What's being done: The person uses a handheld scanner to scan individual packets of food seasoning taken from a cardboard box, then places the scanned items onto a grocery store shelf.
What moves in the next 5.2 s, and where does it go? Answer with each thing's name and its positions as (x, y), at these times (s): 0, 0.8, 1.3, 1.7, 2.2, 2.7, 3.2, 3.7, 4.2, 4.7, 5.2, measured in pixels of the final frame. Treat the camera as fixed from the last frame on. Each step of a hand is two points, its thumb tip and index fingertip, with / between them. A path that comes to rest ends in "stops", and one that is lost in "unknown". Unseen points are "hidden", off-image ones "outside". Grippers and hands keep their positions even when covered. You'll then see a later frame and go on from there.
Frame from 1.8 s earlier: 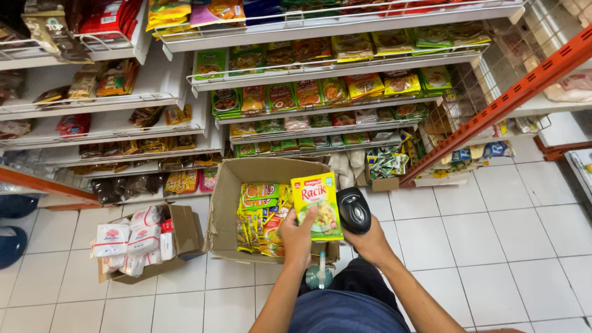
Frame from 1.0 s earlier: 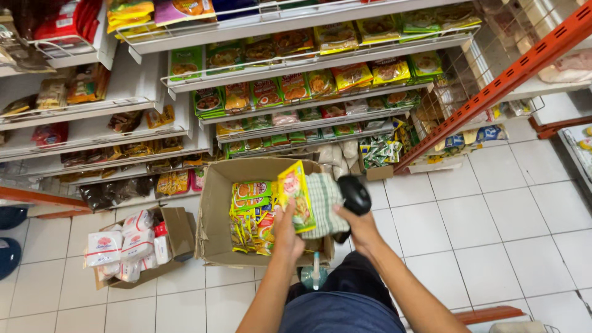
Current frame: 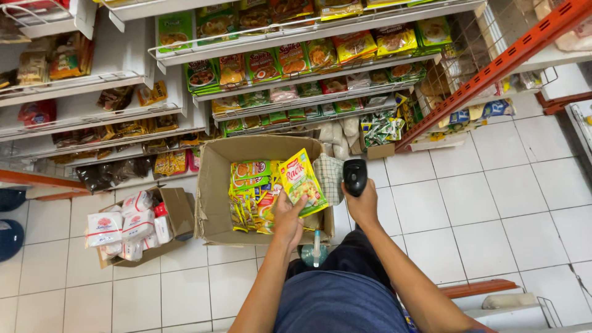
black handheld barcode scanner: (354, 177) (336, 192) (321, 223) (323, 228) (324, 229) (334, 209) (352, 186) (361, 175) (406, 126) (465, 43) outside
yellow-green Racik seasoning packet: (302, 183) (301, 191) (283, 187) (281, 189) (280, 191) (305, 192) (304, 184) (318, 175) (366, 110) (431, 4) outside
left hand: (306, 197)/(296, 180) (302, 206)/(310, 198) (272, 201)/(290, 188) (291, 209)/(288, 195) (290, 210)/(289, 197) (296, 212)/(307, 193) (304, 207)/(300, 195) (312, 194)/(303, 185) (346, 142)/(338, 136) (398, 49)/(390, 43) (403, 5)/(399, 2)
right hand: (343, 186)/(351, 183) (319, 204)/(326, 193) (313, 242)/(319, 242) (314, 245)/(320, 237) (314, 246)/(318, 234) (315, 230)/(323, 213) (335, 201)/(330, 189) (341, 189)/(347, 180) (382, 137)/(391, 126) (443, 51)/(450, 44) (459, 5)/(462, 2)

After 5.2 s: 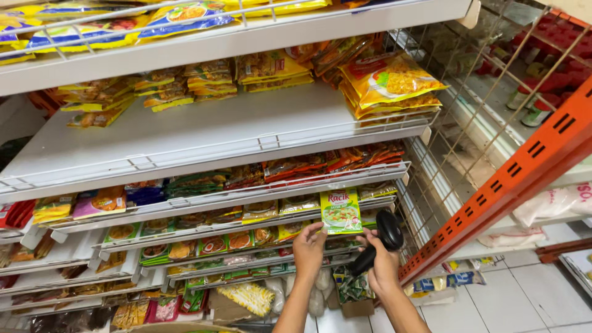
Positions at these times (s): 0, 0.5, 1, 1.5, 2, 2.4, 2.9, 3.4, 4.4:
black handheld barcode scanner: (388, 231) (389, 213) (381, 205) (327, 266) outside outside outside outside outside
yellow-green Racik seasoning packet: (340, 211) (343, 198) (342, 199) (342, 199) hidden hidden hidden hidden hidden
left hand: (324, 231)/(322, 226) (327, 217)/(326, 213) (326, 213)/(325, 206) (300, 275)/(302, 271) outside outside outside outside outside
right hand: (370, 236)/(374, 232) (371, 216)/(373, 213) (366, 210)/(366, 207) (317, 277)/(316, 270) outside outside outside outside outside

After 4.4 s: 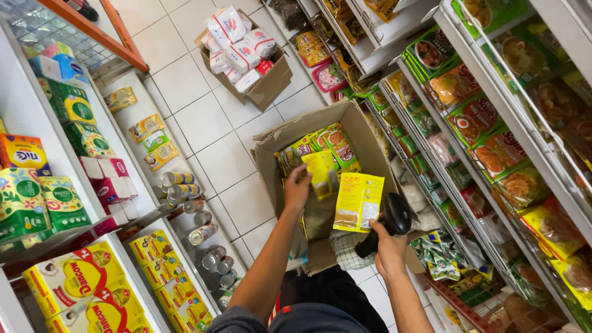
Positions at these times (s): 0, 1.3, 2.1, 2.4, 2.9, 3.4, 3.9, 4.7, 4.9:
black handheld barcode scanner: (395, 215) (440, 263) (393, 277) (354, 304) (390, 251) (406, 290) (365, 276) (432, 270) (408, 257)
yellow Racik seasoning packet: (359, 202) (395, 244) (336, 238) (320, 238) (309, 243) (315, 232) (323, 253) (305, 242) (314, 246)
checkered cloth: (350, 251) (350, 251) (350, 251) (350, 251) (360, 252) (368, 295) (348, 308) (396, 322) (380, 295)
left hand: (311, 174)/(309, 166) (401, 267)/(390, 239) (341, 265)/(339, 248) (324, 264)/(321, 248) (315, 266)/(311, 251) (318, 256)/(319, 247) (329, 280)/(334, 276) (287, 247)/(300, 236) (297, 250)/(309, 240)
right hand: (372, 223)/(381, 215) (413, 273)/(417, 266) (373, 290)/(376, 290) (337, 320)/(348, 311) (365, 250)/(380, 252) (369, 292)/(385, 281) (338, 286)/(355, 269) (399, 272)/(413, 256) (384, 259)/(402, 254)

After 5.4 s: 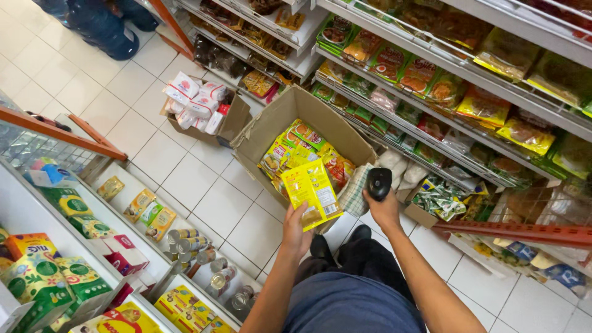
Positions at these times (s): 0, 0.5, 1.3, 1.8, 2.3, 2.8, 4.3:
black handheld barcode scanner: (378, 183) (359, 214) (387, 206) (429, 193) (478, 196) (546, 166) outside
yellow Racik seasoning packet: (312, 193) (309, 180) (366, 185) (386, 177) (425, 168) (488, 131) (530, 62)
left hand: (305, 203)/(307, 191) (315, 197)/(311, 185) (363, 212)/(370, 185) (369, 184)/(368, 183) (412, 168)/(409, 168) (478, 122)/(478, 124) (524, 34)/(524, 26)
right hand: (364, 191)/(375, 185) (349, 231)/(357, 233) (356, 221)/(374, 197) (404, 203)/(406, 188) (445, 200)/(454, 190) (508, 166)/(526, 157) (564, 73)/(579, 63)

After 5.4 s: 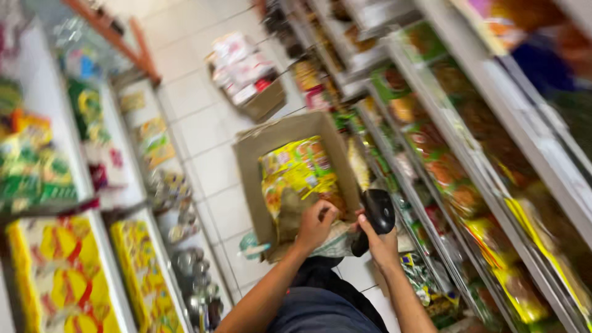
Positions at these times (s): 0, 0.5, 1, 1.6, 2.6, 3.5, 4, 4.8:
black handheld barcode scanner: (377, 212) (336, 181) (329, 183) (336, 174) (339, 183) (363, 205) (361, 219) (330, 234)
yellow Racik seasoning packet: (302, 181) (295, 180) (304, 180) (301, 181) (306, 183) (330, 220) (324, 223) (295, 208)
left hand: (333, 210)/(334, 212) (297, 191)/(291, 186) (303, 190)/(298, 184) (288, 182)/(295, 178) (315, 200)/(309, 178) (325, 221)/(327, 214) (316, 214)/(323, 211) (294, 212)/(299, 205)
right hand: (360, 218)/(360, 213) (324, 189)/(326, 190) (318, 191)/(320, 195) (323, 179)/(327, 177) (329, 201)/(333, 192) (344, 219)/(349, 212) (339, 234)/(346, 218) (313, 242)/(318, 232)

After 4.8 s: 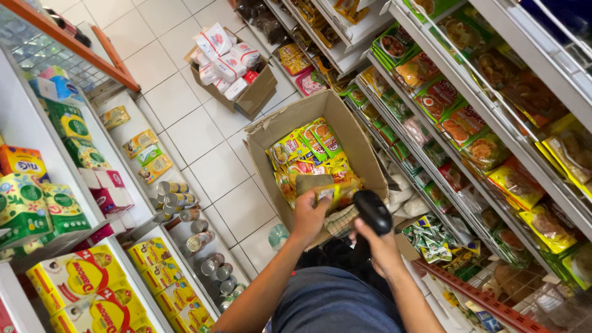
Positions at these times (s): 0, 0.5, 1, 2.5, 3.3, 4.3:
black handheld barcode scanner: (372, 212) (415, 203) (458, 231) outside (551, 177) (333, 153)
yellow Racik seasoning packet: (337, 193) (370, 207) (419, 220) outside outside hidden
left hand: (333, 197)/(337, 189) (342, 200)/(339, 178) (409, 207)/(410, 203) (566, 140)/(565, 133) (536, 135)/(536, 130) (297, 169)/(292, 164)
right hand: (357, 223)/(358, 213) (385, 217)/(386, 204) (426, 232)/(440, 215) outside (523, 169)/(529, 163) (324, 162)/(325, 164)

